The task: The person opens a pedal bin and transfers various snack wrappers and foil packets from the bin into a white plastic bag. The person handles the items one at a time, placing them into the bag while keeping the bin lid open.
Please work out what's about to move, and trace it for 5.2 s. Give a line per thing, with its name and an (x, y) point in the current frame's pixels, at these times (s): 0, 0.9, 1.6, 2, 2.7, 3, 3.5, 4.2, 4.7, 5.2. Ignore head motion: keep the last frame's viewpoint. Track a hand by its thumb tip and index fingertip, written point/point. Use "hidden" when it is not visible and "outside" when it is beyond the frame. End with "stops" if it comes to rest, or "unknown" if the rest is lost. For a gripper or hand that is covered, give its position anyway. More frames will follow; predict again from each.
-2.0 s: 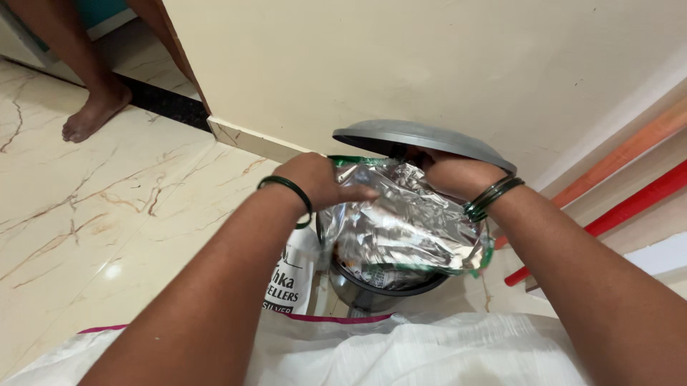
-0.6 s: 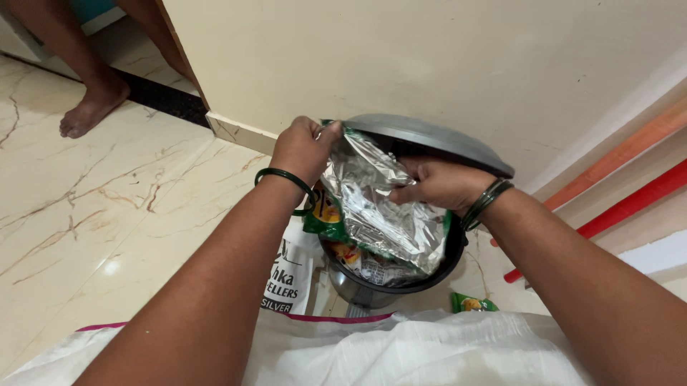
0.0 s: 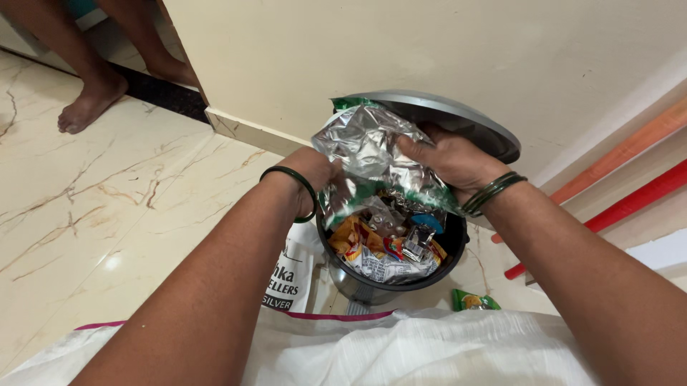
green and silver foil snack wrapper: (374, 159) (367, 158) (367, 152) (365, 146) (364, 142) (356, 142) (381, 163) (377, 182) (350, 252) (347, 249)
grey pedal bin lid: (435, 120) (431, 137) (434, 135) (436, 136) (438, 135) (436, 140) (445, 123) (429, 139) (427, 145) (425, 147)
left hand: (344, 158)/(337, 170) (360, 170)/(359, 172) (367, 170)/(359, 180) (373, 181)/(366, 175) (374, 172)/(373, 172) (373, 171)/(375, 174) (353, 133)/(341, 164) (348, 139)/(330, 135) (352, 149)/(349, 145) (352, 134)/(346, 137)
right hand: (402, 151)/(398, 139) (387, 193)/(386, 198) (383, 187)/(393, 193) (381, 187)/(386, 192) (377, 184)/(373, 183) (380, 188)/(379, 177) (399, 169)/(395, 165) (397, 171)/(386, 163) (363, 151)/(349, 160) (352, 151)/(339, 156)

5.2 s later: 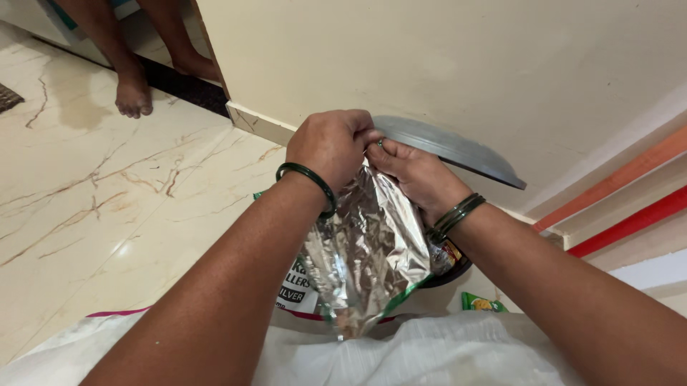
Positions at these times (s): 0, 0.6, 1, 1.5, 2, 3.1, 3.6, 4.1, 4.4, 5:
green and silver foil snack wrapper: (365, 247) (323, 171) (347, 155) (422, 89) (406, 99) (386, 148) (353, 186) (224, 94) (314, 132) (371, 151)
torn piece of green foil wrapper: hidden hidden hidden hidden hidden hidden hidden (508, 130) (493, 138) (393, 172)
grey pedal bin lid: (449, 148) (409, 224) stops
left hand: (376, 133)/(369, 135) (274, 64)/(272, 82) (286, 64)/(289, 89) (305, 56)/(310, 94) (324, 66)/(326, 96) (383, 122)/(379, 121) (340, 108)/(342, 107) (134, 60)/(137, 61) (296, 146)/(283, 131) (297, 151)/(306, 158)
right hand: (374, 150)/(361, 154) (350, 155)/(361, 170) (392, 131)/(399, 141) (479, 94)/(467, 101) (465, 106)/(454, 102) (397, 144)/(405, 92) (398, 141)/(412, 142) (558, 103)/(554, 122) (478, 111)/(508, 95) (415, 169)/(402, 155)

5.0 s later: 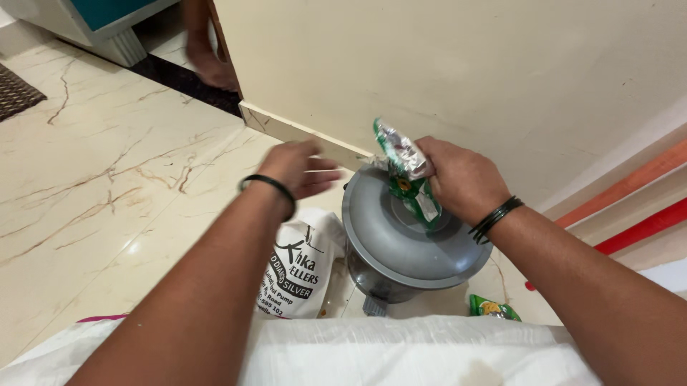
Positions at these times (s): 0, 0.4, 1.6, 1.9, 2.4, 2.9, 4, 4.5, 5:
green and silver foil snack wrapper: (383, 146) (422, 160) (422, 160) (422, 160) (422, 160) (402, 181) (333, 281) (368, 301) (455, 114)
torn piece of green foil wrapper: (406, 166) (390, 191) (391, 198) (391, 197) (390, 193) (381, 199) (364, 241) (352, 266) (500, 94)
white printed bag: (299, 266) (299, 266) (289, 234) (284, 238) (306, 256) (304, 154) (292, 198) (299, 218) (293, 217)
grey pedal bin lid: (413, 225) (413, 225) (413, 225) (413, 225) (413, 225) (413, 225) (413, 225) (431, 205) (471, 94)
left hand: (310, 142)/(318, 150) (224, 244)/(222, 247) (336, 268)/(311, 216) (332, 256)/(324, 233) (291, 224)/(277, 231) (248, 145)/(266, 129) (252, 142)/(271, 132) (267, 147)/(285, 137) (268, 146)/(289, 134)
right hand: (427, 163)/(415, 149) (420, 197)/(402, 178) (420, 207)/(406, 182) (418, 206)/(405, 180) (415, 201)/(401, 180) (403, 223)/(388, 211) (386, 280)/(379, 274) (389, 287)/(378, 258) (504, 129)/(509, 95)

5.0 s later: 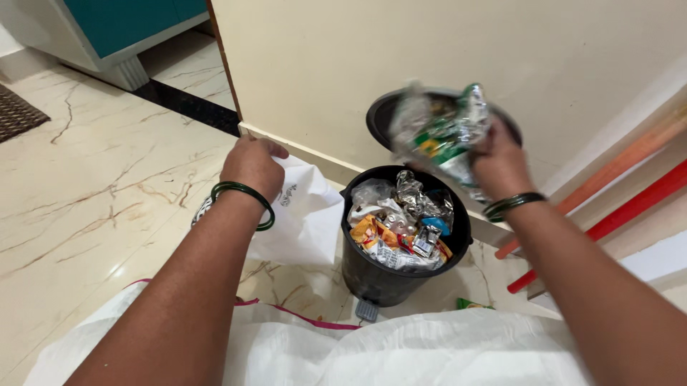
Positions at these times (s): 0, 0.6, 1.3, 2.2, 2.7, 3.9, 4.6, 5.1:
green and silver foil snack wrapper: (429, 137) (406, 216) (407, 234) (407, 234) (407, 234) (407, 234) (407, 234) (413, 217)
torn piece of green foil wrapper: (470, 120) (394, 198) (403, 151) (380, 135) (364, 151) hidden hidden hidden
white printed bag: (290, 212) (311, 216) (301, 179) (331, 206) (330, 200) (335, 188) (299, 169) (304, 175)
grey pedal bin lid: (442, 120) (423, 171) (442, 150) (444, 148) (436, 155) (429, 165) (437, 135) (427, 166)
left hand: (266, 167)/(285, 156) (288, 170)/(306, 159) (286, 146)/(280, 128) (293, 153)/(307, 150) (333, 159)/(352, 126) (344, 157)/(354, 121) (323, 159)/(337, 127) (330, 168)/(347, 137)
right hand: (476, 151)/(478, 121) (429, 202)/(412, 186) (414, 162)/(405, 168) (395, 159)/(380, 134) (381, 179)/(374, 166) (363, 229)/(345, 216) (464, 166)/(453, 152) (438, 232)/(438, 187)

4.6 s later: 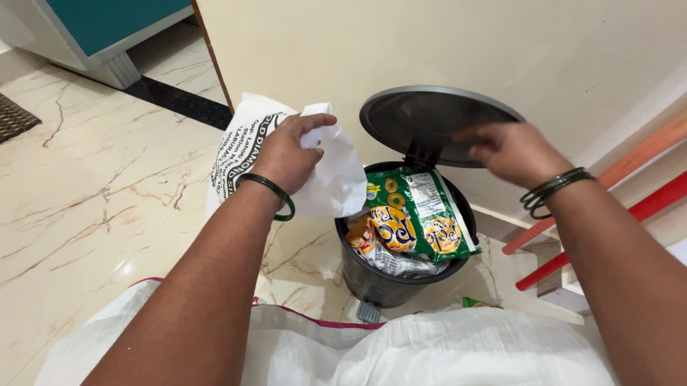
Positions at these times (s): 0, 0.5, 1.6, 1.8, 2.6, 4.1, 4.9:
green and silver foil snack wrapper: (416, 214) (416, 215) (426, 169) (414, 171) (392, 127) (361, 178) (375, 183)
white printed bag: (295, 166) (300, 173) (286, 172) (283, 165) (325, 179) (334, 208) (332, 210)
grey pedal bin lid: (440, 125) (430, 158) (442, 126) (443, 121) (449, 134) (436, 155) (434, 157)
left hand: (320, 155)/(333, 121) (328, 164)/(344, 131) (337, 179)/(360, 148) (342, 180)/(375, 145) (339, 149)/(338, 107) (308, 171)/(323, 131) (328, 191)/(365, 165)
right hand: (469, 156)/(457, 142) (443, 226)/(442, 179) (443, 136)/(429, 132) (425, 143)/(411, 130) (422, 140)/(418, 127) (401, 191)/(378, 141) (404, 189)/(394, 160)

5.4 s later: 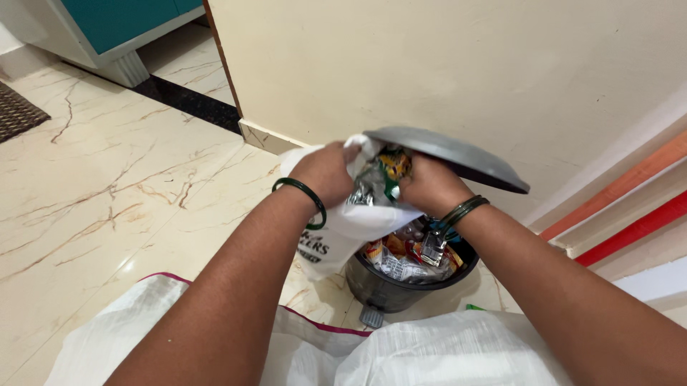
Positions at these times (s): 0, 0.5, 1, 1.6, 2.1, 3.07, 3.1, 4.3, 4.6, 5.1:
green and silver foil snack wrapper: (380, 177) (369, 193) (361, 179) (332, 188) (334, 195) (338, 205) (338, 205) (346, 218) (355, 224) (354, 234)
white printed bag: (335, 217) (345, 196) (351, 202) (308, 197) (311, 202) (317, 212) (317, 212) (336, 207) (339, 213) (335, 219)
grey pedal bin lid: (449, 157) (454, 148) (452, 161) (456, 117) (464, 113) (474, 116) (474, 116) (457, 170) (465, 188) (458, 147)
dark grey pedal bin: (410, 257) (410, 257) (410, 257) (410, 257) (410, 257) (429, 241) (429, 242) (430, 251) stops
small crumpled silver foil wrapper: (424, 197) (424, 197) (424, 197) (424, 197) (424, 197) (424, 197) (424, 197) (424, 197) (439, 216) (471, 174)
left hand: (345, 182)/(358, 153) (343, 153)/(354, 102) (321, 181)/(356, 156) (292, 168)/(312, 140) (296, 176)/(317, 151) (299, 181)/(319, 155) (299, 180)/(319, 154) (321, 191)/(356, 165) (331, 204)/(369, 177) (338, 212)/(369, 201)
right hand: (401, 185)/(405, 163) (370, 221)/(356, 199) (378, 204)/(382, 158) (489, 105)/(512, 59) (537, 92)/(551, 101) (568, 111)/(584, 103) (568, 112)/(579, 106) (470, 196)/(455, 194) (468, 220)/(456, 212) (464, 189)/(459, 175)

